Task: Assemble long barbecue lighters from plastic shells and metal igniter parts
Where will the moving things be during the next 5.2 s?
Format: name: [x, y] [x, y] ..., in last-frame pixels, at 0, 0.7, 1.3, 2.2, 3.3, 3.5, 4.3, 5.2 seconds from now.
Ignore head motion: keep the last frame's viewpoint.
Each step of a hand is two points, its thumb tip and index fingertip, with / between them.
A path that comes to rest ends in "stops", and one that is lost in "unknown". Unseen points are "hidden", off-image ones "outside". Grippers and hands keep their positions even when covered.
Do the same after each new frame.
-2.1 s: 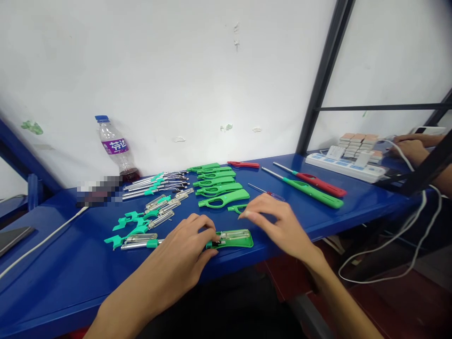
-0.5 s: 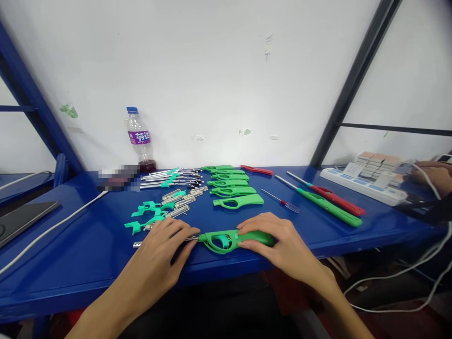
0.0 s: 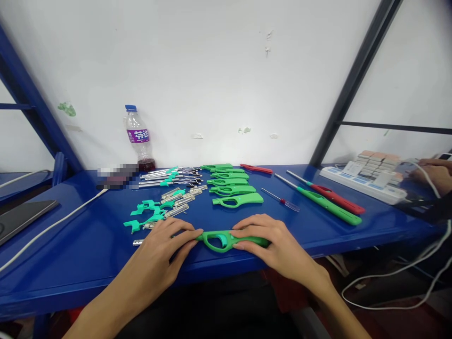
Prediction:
green lighter body with long metal nozzle: [208, 241] [208, 242] [207, 243] [211, 247] [216, 253] [214, 245] [212, 241] [216, 246]
green plastic shell half: [233, 240] [232, 241] [232, 242] [238, 246] [245, 251] [244, 245] [241, 239] [248, 246]
left hand: [193, 240]/[204, 235] [193, 242]/[204, 240] [184, 247]/[189, 243] [197, 252]/[206, 235] [199, 253]/[213, 239] [200, 245]/[208, 232] [199, 243]/[206, 229] [197, 247]/[208, 237]
right hand: [236, 246]/[230, 240] [235, 252]/[232, 243] [236, 252]/[231, 244] [236, 263]/[231, 242] [241, 270]/[230, 246] [246, 246]/[235, 228] [246, 243]/[240, 220] [261, 257]/[238, 225]

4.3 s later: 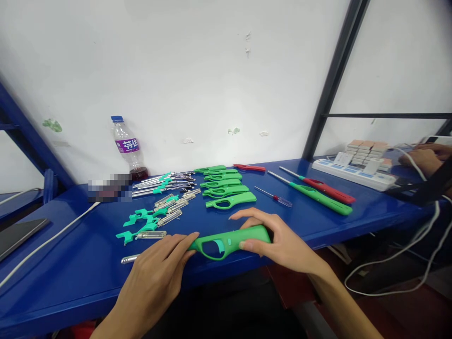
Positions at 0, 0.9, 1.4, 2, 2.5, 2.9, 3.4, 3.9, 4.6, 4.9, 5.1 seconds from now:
green lighter body with long metal nozzle: [203, 246] [207, 251] [222, 236] [236, 212] [236, 213] [236, 211] [237, 211] [237, 212] [200, 256] [184, 264] [183, 263]
green plastic shell half: [232, 241] [238, 248] [245, 246] [250, 236] [249, 237] [250, 236] [253, 236] [253, 236] [234, 267] [223, 265] [222, 263]
left hand: [191, 249]/[198, 234] [189, 253]/[199, 242] [181, 243]/[194, 226] [185, 254]/[198, 244] [186, 257]/[198, 249] [187, 256]/[198, 249] [187, 256]/[198, 249] [185, 256]/[198, 249] [181, 271]/[202, 258] [168, 274]/[201, 251] [170, 268]/[199, 246]
right hand: [237, 244]/[231, 222] [249, 258]/[228, 227] [259, 274]/[230, 235] [252, 241]/[232, 232] [254, 244]/[241, 240] [253, 241]/[240, 238] [256, 243]/[235, 231] [255, 243]/[244, 239] [243, 288]/[236, 268] [237, 258]/[225, 247] [236, 253]/[225, 255]

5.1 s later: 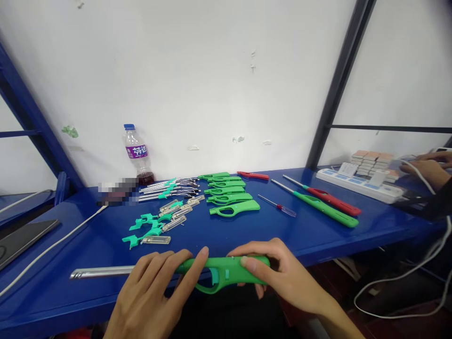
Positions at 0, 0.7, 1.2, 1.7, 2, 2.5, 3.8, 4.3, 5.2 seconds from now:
green lighter body with long metal nozzle: [189, 268] [188, 265] [189, 258] [197, 258] stops
green plastic shell half: [227, 271] [223, 262] [217, 258] hidden hidden hidden hidden hidden hidden
small screwdriver with red and clear handle: [279, 206] [279, 206] [279, 206] [279, 206] [281, 207] [289, 201] [249, 185] [253, 182] [256, 184]
left hand: [175, 273]/[204, 252] [198, 273]/[212, 251] [190, 267]/[205, 256] [183, 233]/[191, 231] [179, 222]/[183, 225] [181, 215]/[184, 224] [203, 213]/[206, 215] [204, 214]/[206, 215] [209, 218]/[213, 221]
right hand: [240, 261]/[229, 263] [234, 264]/[223, 253] [233, 258]/[219, 244] [287, 206]/[283, 201] [284, 209]/[279, 207] [294, 203]/[292, 201] [251, 168]/[252, 170] stops

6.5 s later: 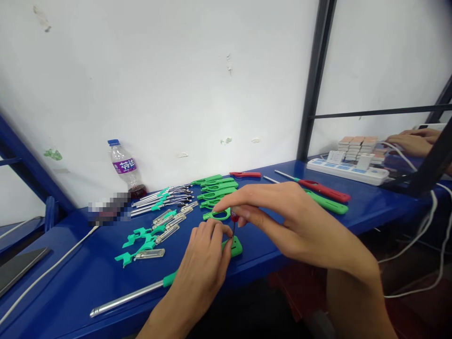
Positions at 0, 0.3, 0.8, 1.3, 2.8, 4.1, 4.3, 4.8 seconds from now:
small screwdriver with red and clear handle: [234, 220] [237, 232] [235, 234] [236, 224] [231, 216] [233, 217] stops
right hand: [238, 213]/[214, 212] [239, 225]/[208, 223] [233, 225]/[207, 226] [232, 219]/[212, 222] [224, 202]/[221, 213] [227, 205]/[220, 214] [218, 209]/[223, 212] [225, 202]/[236, 209]

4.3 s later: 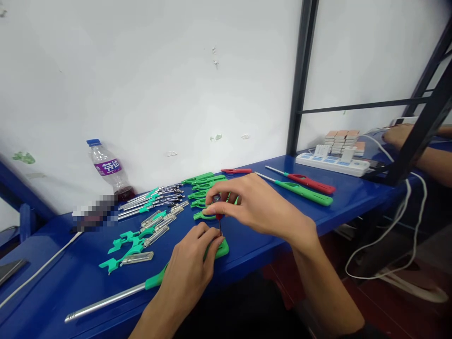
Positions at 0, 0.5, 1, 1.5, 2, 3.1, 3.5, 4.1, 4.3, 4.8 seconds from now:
right hand: [204, 208]/[210, 211] [210, 201]/[222, 208] [204, 194]/[241, 199] [193, 199]/[196, 213] [190, 193]/[193, 192] [170, 218]/[170, 199] [189, 208]/[179, 204] [202, 218]/[204, 219] [212, 210]/[207, 214] [207, 207]/[213, 211]

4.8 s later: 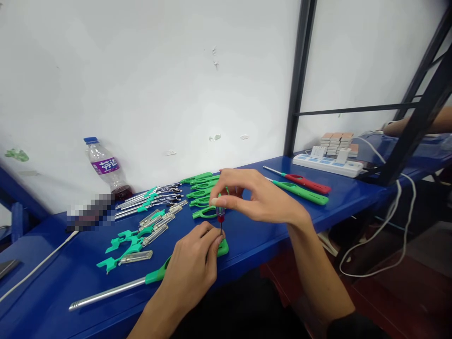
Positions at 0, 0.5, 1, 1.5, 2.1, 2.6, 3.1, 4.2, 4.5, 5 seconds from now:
right hand: [208, 204]/[214, 208] [209, 202]/[218, 209] [212, 195]/[216, 205] [215, 213]/[209, 217] [214, 210]/[220, 216] [216, 209]/[211, 222] [212, 219]/[209, 217] [210, 210]/[219, 211] [214, 204]/[240, 209] [204, 199]/[227, 207]

